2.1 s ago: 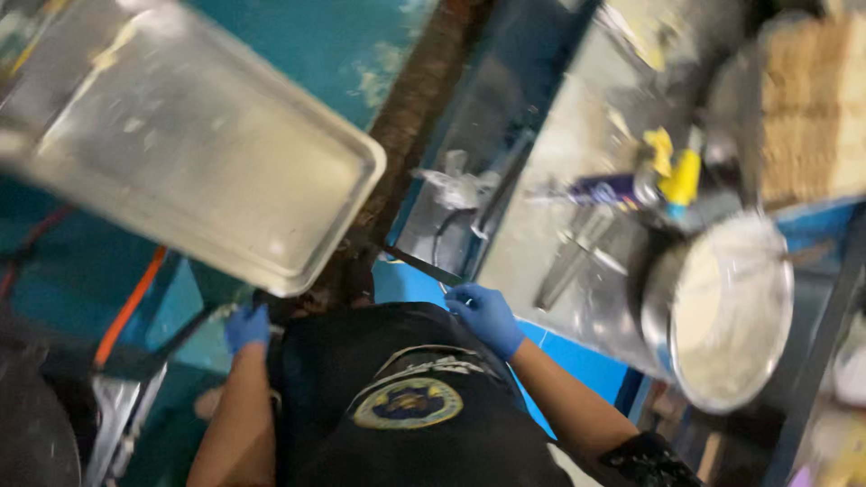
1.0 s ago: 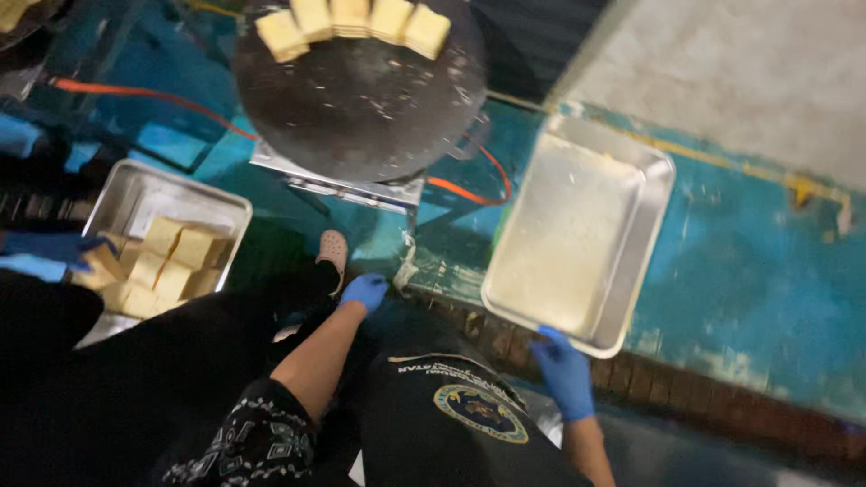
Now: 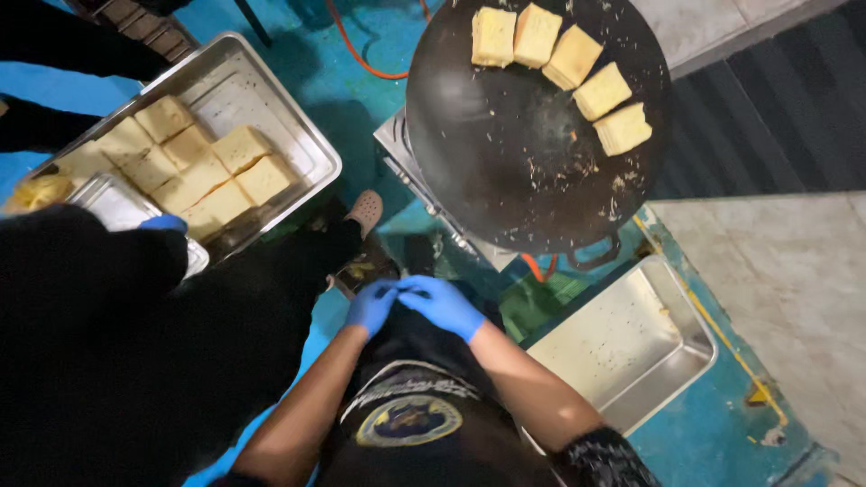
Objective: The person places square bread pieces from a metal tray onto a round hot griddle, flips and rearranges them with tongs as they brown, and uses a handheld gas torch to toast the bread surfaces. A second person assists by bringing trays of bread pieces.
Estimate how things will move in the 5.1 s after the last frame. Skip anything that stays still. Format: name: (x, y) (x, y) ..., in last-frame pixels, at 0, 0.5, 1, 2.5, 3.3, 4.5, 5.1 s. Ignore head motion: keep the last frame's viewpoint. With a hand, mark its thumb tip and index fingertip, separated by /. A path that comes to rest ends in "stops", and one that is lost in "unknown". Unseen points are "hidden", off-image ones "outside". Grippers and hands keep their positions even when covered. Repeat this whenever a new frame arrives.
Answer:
square bread stack: (265, 179) (265, 179) (267, 183) (474, 95) stops
square bread stack: (241, 147) (241, 147) (241, 147) (241, 147) (241, 147) (442, 172) (471, 145)
left hand: (401, 286)/(401, 279) (361, 350)/(355, 344) (382, 432)/(384, 424) (330, 315)/(330, 310) (353, 399)/(359, 398) (330, 341)/(333, 335) (326, 321)/(327, 318)
right hand: (398, 297)/(392, 282) (271, 186)/(290, 156) (243, 177)/(275, 157) (472, 119)/(493, 74) (219, 127)/(254, 102) (452, 172)/(456, 154) (443, 155)/(506, 125)

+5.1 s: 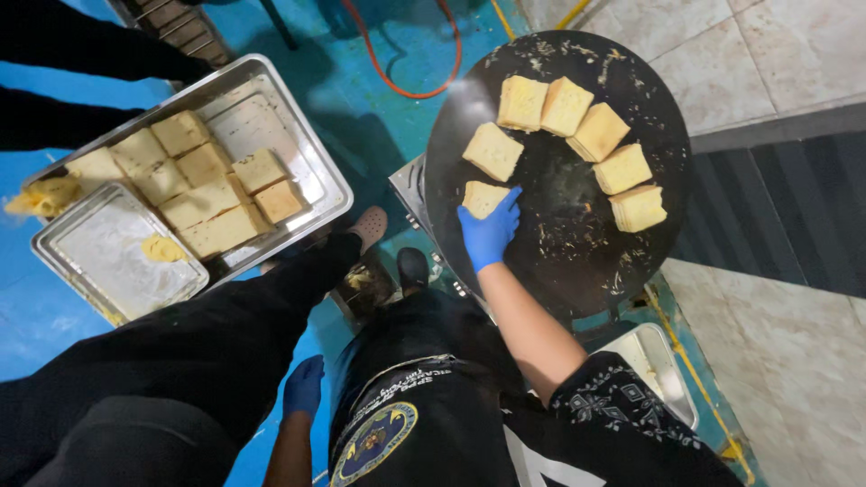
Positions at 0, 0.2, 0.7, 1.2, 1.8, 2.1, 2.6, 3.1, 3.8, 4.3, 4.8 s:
square bread stack: (566, 107) (566, 107) (566, 107) (566, 107) (566, 107) (566, 107) (566, 107) (566, 107) (552, 118) (566, 101) (568, 104)
browned square bread stack: (280, 202) (280, 202) (280, 202) (288, 211) (586, 268) (614, 276) (604, 272) stops
left hand: (320, 353)/(321, 347) (314, 375)/(316, 369) (341, 432)/(345, 426) (338, 436)/(342, 430) (336, 330)/(339, 325) (337, 322)/(340, 317) (364, 325)/(360, 312) (461, 299)/(499, 257) (347, 383)/(341, 376) (225, 267)/(235, 242) (239, 278)/(238, 263)
right hand: (455, 208)/(522, 186) (450, 220)/(514, 181) (259, 210)/(274, 180) (262, 206)/(276, 192) (585, 269)/(592, 264) (609, 255)/(664, 252) (601, 222)/(657, 188) (600, 178)/(645, 136) (545, 157)/(566, 97) (531, 133)/(513, 86) (525, 116)/(500, 85)

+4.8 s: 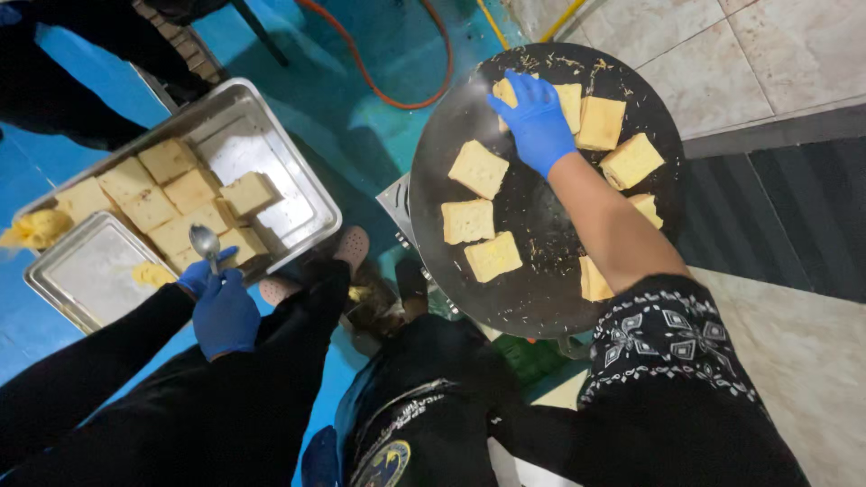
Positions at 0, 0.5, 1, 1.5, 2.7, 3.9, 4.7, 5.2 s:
square bread stack: (249, 193) (249, 193) (249, 193) (249, 193) (235, 194) (552, 287) stops
left hand: (235, 296)/(234, 281) (237, 298)/(236, 289) (160, 313)/(94, 316) (333, 405)/(329, 402) (234, 373)/(225, 372) (338, 324)/(336, 319) (341, 331)/(334, 323) (397, 324)/(390, 314)
right hand: (518, 124)/(491, 93) (446, 186)/(516, 148) (443, 182)/(511, 131) (455, 213)/(521, 160) (206, 191)/(224, 183) (518, 315)/(588, 309) (492, 353)/(538, 338) outside

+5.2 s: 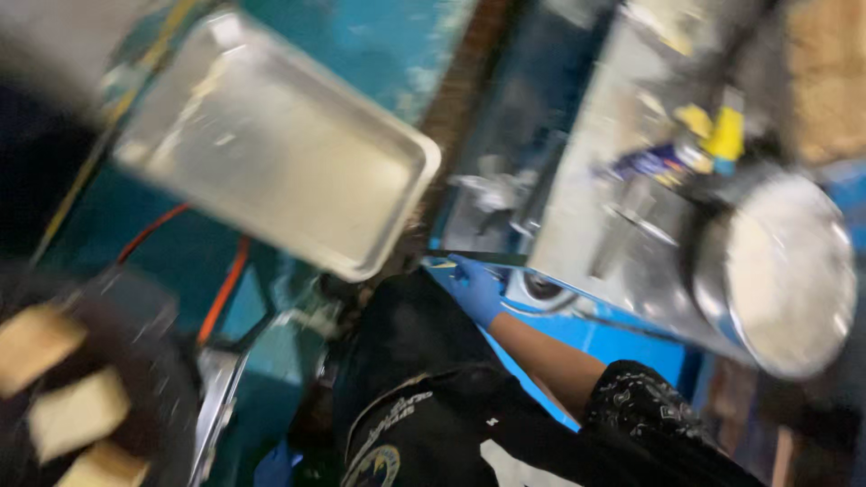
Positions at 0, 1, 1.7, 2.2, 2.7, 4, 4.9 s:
metal tongs: (618, 233) hidden (322, 207) outside outside outside outside
left hand: (287, 421)/(288, 424) (345, 314)/(339, 318) (282, 406)/(288, 406) (218, 475)/(223, 473) (278, 470)/(291, 464) (272, 448)/(281, 444) (273, 446)/(280, 440)
right hand: (449, 278)/(450, 254) (603, 246)/(638, 228) (364, 204)/(351, 199) (64, 241)/(87, 235) outside/(17, 240) outside outside

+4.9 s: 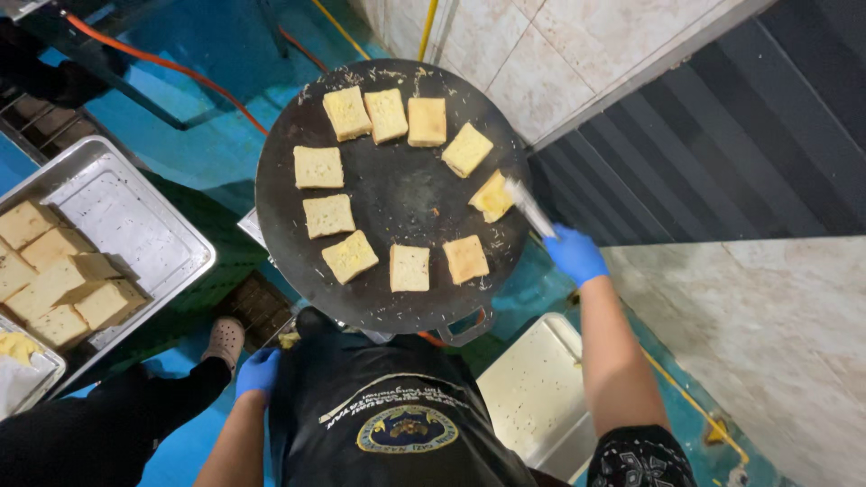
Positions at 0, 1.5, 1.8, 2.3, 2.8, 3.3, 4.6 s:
metal tongs: (536, 216) (507, 166) (518, 169) (526, 179) (467, 209) (436, 191) (420, 185)
left hand: (281, 341)/(281, 340) (265, 369)/(260, 370) (267, 370)/(263, 370) (282, 350)/(279, 347) (284, 349)/(282, 348) (260, 366)/(255, 367) (257, 372)/(258, 369)
right hand: (547, 230)/(553, 221) (517, 173)/(518, 182) (524, 180)/(525, 177) (553, 191)/(538, 166) (468, 224)/(468, 229) (432, 189)/(423, 205) (420, 210)/(427, 191)

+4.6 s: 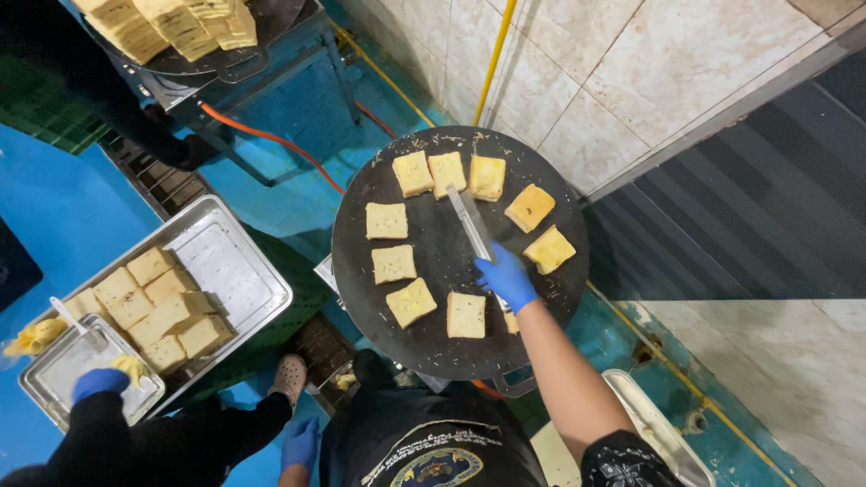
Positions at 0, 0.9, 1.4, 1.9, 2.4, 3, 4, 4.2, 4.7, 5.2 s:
metal tongs: (476, 237) (483, 217) (471, 225) (491, 234) (471, 234) (449, 243) (471, 199) (478, 203) (445, 233) (467, 197)
square bread stack: (413, 173) (413, 173) (413, 173) (413, 173) (413, 173) (413, 173) (413, 173) (413, 173) (413, 173) (421, 142)
square bread stack: (448, 173) (463, 152) (448, 169) (457, 173) (457, 173) (457, 173) (452, 165) stops
left hand: (320, 408)/(321, 406) (309, 429)/(310, 426) (321, 408)/(318, 410) (318, 410)/(319, 414) (320, 401)/(323, 402) (318, 411)/(321, 411) (314, 413)/(315, 413) (314, 414)/(317, 414) (314, 410)/(314, 410) (312, 419)/(311, 424)
right hand: (475, 261)/(483, 242) (477, 234)/(489, 213) (487, 250)/(490, 217) (493, 264)/(509, 238) (473, 267)/(488, 236) (450, 254)/(448, 256) (488, 221)/(485, 191) (488, 226)/(496, 192) (444, 229)/(440, 242) (467, 217)/(477, 200)

